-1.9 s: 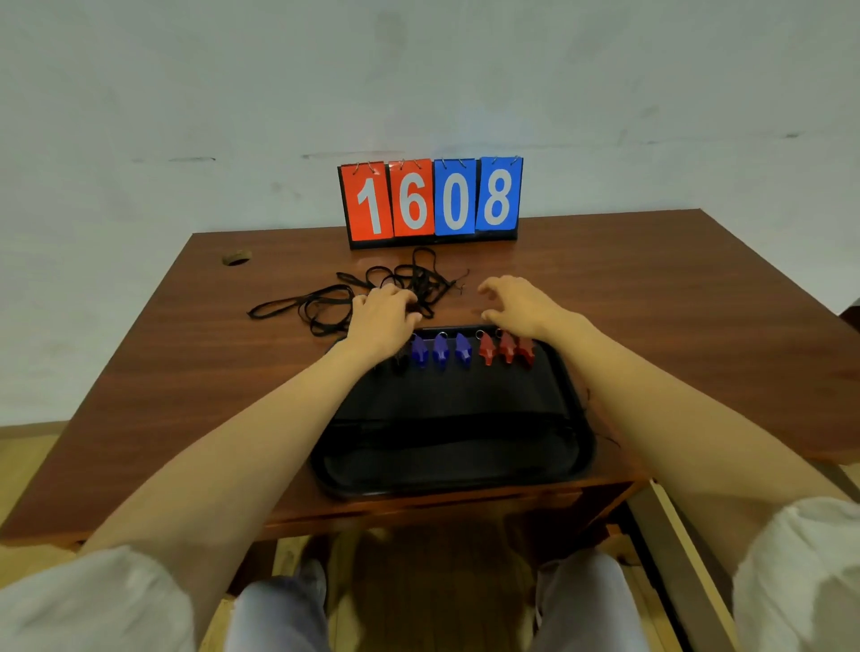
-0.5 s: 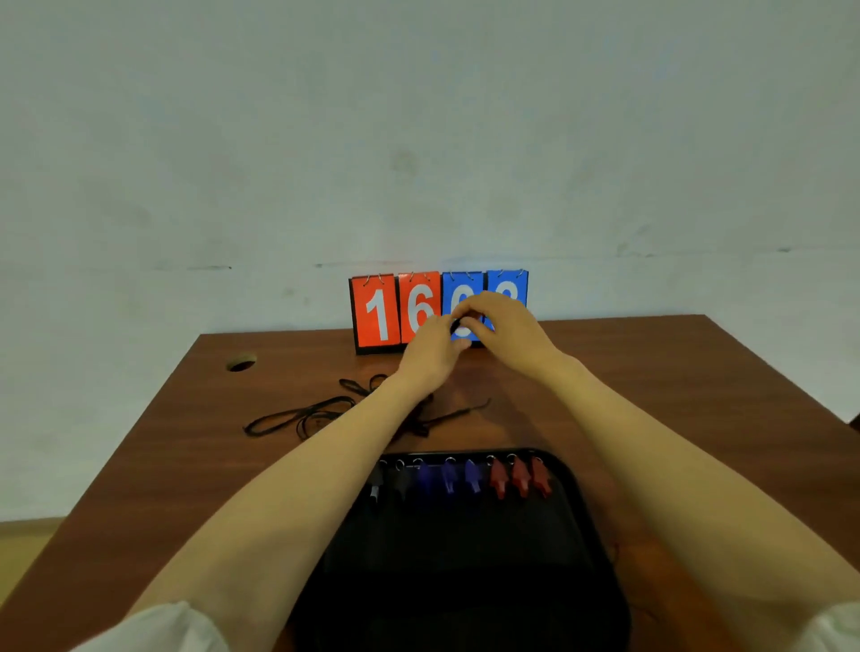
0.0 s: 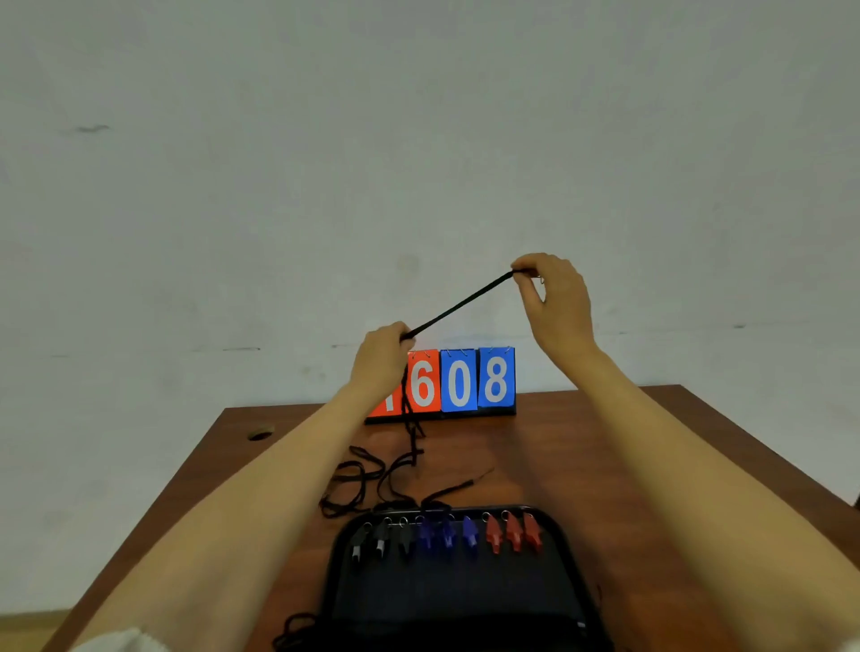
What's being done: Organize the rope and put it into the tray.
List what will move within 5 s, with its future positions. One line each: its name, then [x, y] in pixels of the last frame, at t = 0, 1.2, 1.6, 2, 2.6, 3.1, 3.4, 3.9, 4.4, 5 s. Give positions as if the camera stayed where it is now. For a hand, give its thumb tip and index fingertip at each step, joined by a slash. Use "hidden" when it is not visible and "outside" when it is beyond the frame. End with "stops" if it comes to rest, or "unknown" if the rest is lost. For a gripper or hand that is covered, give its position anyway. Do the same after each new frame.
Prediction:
black lanyard rope: [419, 329] [431, 447] [443, 546] [451, 610] [457, 623] [457, 625] [456, 624] [456, 624] hidden hidden
black lanyard rope: [396, 495] [396, 495] [396, 495] [396, 495] [396, 495] [396, 495] [396, 495] [396, 495] [445, 494] [433, 421]
left hand: [408, 336]/[409, 342] [342, 453]/[350, 447] [330, 549]/[339, 546] [337, 596]/[338, 606] [344, 609]/[342, 604] [382, 647]/[383, 603] [399, 622]/[397, 580] [419, 482]/[416, 485] [447, 488]/[436, 481] [427, 420]/[431, 427]
right hand: [521, 272]/[515, 265] [562, 429]/[558, 437] [579, 530]/[583, 545] [593, 580]/[599, 599] [598, 604]/[599, 604] [562, 635]/[548, 601] [536, 606]/[527, 570] [473, 475]/[466, 459] [473, 477]/[475, 474] [497, 393]/[499, 394]

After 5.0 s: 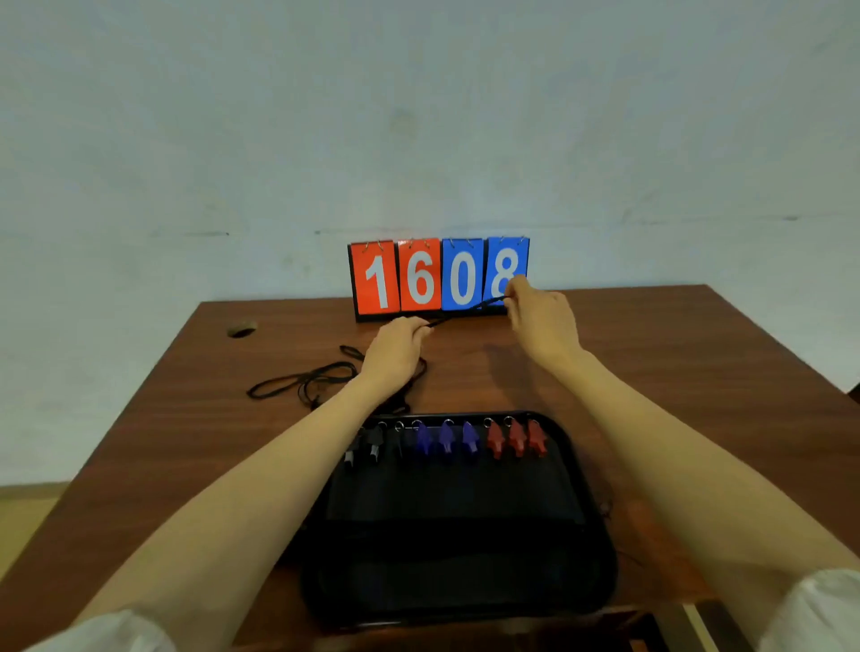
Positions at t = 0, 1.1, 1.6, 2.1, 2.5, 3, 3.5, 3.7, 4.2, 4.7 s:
black lanyard rope: [433, 324] [443, 341] [438, 459] [448, 527] [447, 527] [449, 525] [447, 525] [447, 525] hidden hidden
black lanyard rope: [403, 380] [403, 380] [403, 380] [403, 380] [403, 380] [403, 380] [403, 380] [403, 380] [379, 387] [376, 369]
left hand: [426, 324]/[430, 331] [307, 348]/[322, 340] [311, 463]/[322, 459] [321, 520]/[322, 529] [316, 530]/[317, 523] [384, 562]/[382, 509] [393, 472]/[391, 441] [372, 410]/[378, 399] [389, 383]/[373, 384] [371, 355]/[370, 364]
right hand: [510, 294]/[513, 294] [633, 316]/[631, 322] [603, 455]/[613, 464] [606, 516]/[607, 522] [600, 526]/[604, 531] [554, 551]/[542, 510] [483, 476]/[479, 443] [444, 422]/[438, 400] [394, 381]/[379, 373] [406, 336]/[404, 339]

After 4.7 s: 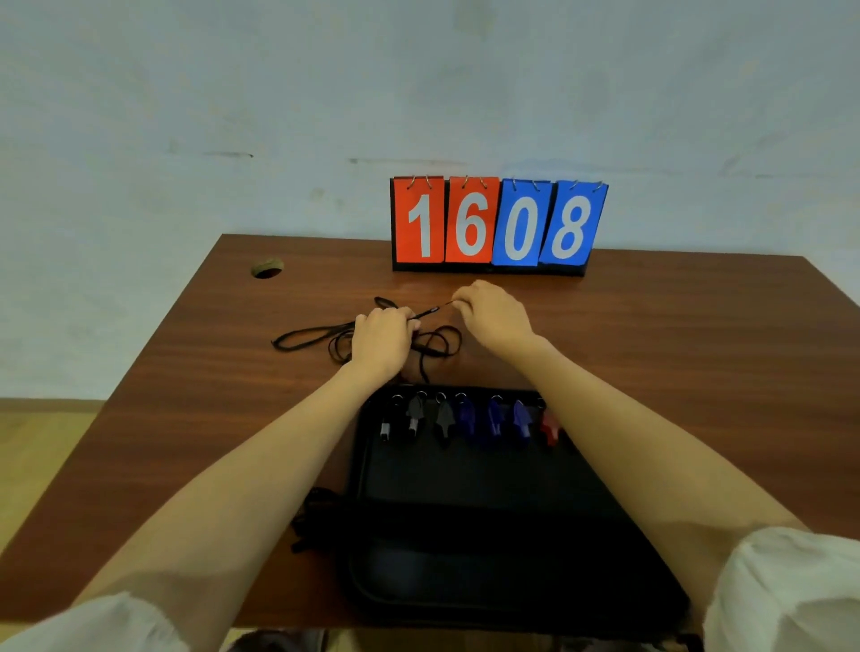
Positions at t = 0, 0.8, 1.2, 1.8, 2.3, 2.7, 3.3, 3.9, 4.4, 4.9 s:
black lanyard rope: [417, 329] [513, 140] [532, 253] [501, 446] [506, 515] [504, 533] [507, 533] [505, 530] [486, 526] hidden
left hand: [413, 315]/[411, 324] [402, 145]/[412, 140] [387, 258]/[381, 270] [372, 444]/[368, 449] [359, 490]/[360, 503] [360, 508]/[362, 519] [422, 541]/[419, 494] [423, 545]/[423, 494] [395, 402]/[393, 371] [327, 364]/[347, 355]
right hand: [456, 296]/[452, 298] [794, 107]/[746, 117] [795, 247]/[755, 248] [709, 455]/[699, 472] [686, 530]/[695, 549] [682, 555]/[695, 569] [617, 577]/[614, 517] [620, 559]/[605, 504] [462, 414]/[453, 376] [390, 355]/[376, 353]

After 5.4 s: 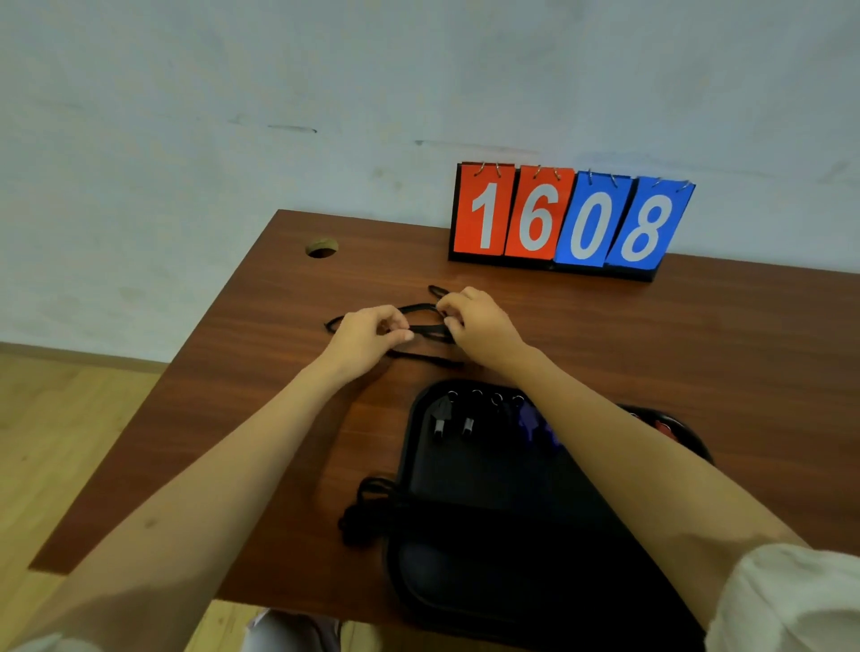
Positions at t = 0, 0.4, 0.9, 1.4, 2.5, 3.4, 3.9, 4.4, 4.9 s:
black lanyard rope: [414, 320] [450, 277] [501, 195] [637, 112] [559, 519] [559, 529] [542, 517] [542, 517] hidden
black lanyard rope: [419, 341] [419, 341] [419, 341] [419, 341] [419, 341] [419, 341] [419, 341] [419, 341] [440, 333]
left hand: [413, 333]/[407, 332] [449, 265]/[431, 242] [540, 136]/[533, 148] [470, 109]/[485, 105] [428, 502]/[419, 508] [454, 532]/[449, 504] [483, 537]/[478, 485] [444, 372]/[450, 359] [429, 355]/[426, 350]
right hand: [450, 315]/[441, 306] [456, 263]/[447, 264] [728, 18]/[722, 16] outside [752, 571]/[773, 595] [745, 579]/[744, 591] [673, 576]/[665, 531] [534, 394]/[528, 366] [459, 365]/[460, 354]

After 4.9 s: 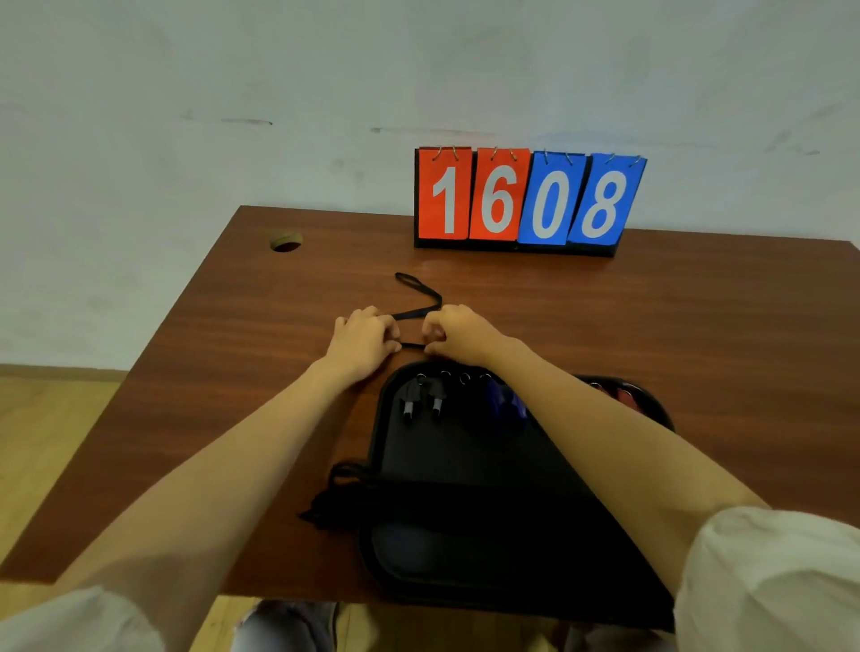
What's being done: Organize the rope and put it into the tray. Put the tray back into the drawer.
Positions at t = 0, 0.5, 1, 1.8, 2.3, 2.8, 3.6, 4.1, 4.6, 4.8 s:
black tray with whistles: [511, 487] [511, 487] [511, 487] [511, 487] [511, 487] [511, 487] [511, 487] [537, 502] [508, 467] [493, 443]
black lanyard rope: [407, 317] [419, 319] [449, 240] [529, 374] [522, 494] [531, 522] [518, 513] hidden hidden hidden
left hand: [398, 340]/[395, 336] [411, 323]/[406, 329] [449, 233]/[445, 245] [391, 364]/[406, 355] [387, 471]/[391, 475] [411, 512]/[398, 474] [408, 519]/[443, 473] [518, 633]/[507, 583] [435, 535]/[443, 525] [393, 458]/[400, 437]
right hand: [428, 348]/[428, 337] [449, 314]/[452, 314] [616, 206]/[623, 219] [807, 373]/[787, 381] [730, 507]/[726, 524] [724, 548]/[719, 547] [653, 554]/[611, 500] [627, 542]/[610, 491] [615, 481]/[600, 445] [609, 444]/[597, 413]

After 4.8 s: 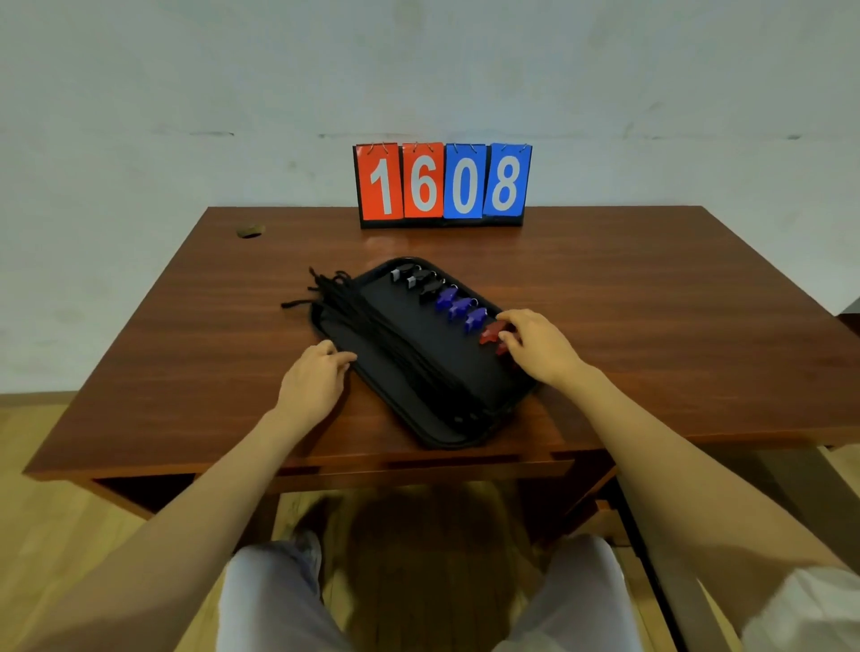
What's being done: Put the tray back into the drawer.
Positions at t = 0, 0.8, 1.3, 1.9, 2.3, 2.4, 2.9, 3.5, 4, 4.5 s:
black tray with whistles: [425, 350] [473, 358] [567, 406] [786, 542] outside outside outside outside [811, 590] [777, 557]
left hand: [346, 360]/[352, 350] [395, 333]/[387, 317] [481, 372]/[477, 346] [680, 468]/[660, 413] [811, 591]/[779, 514] [827, 617]/[789, 537] [804, 637]/[776, 568] [768, 592]/[732, 530] [745, 542]/[712, 492] [719, 528]/[690, 478]
right hand: [503, 332]/[497, 316] [553, 328]/[549, 335] [655, 379]/[652, 380] outside outside outside outside outside outside outside

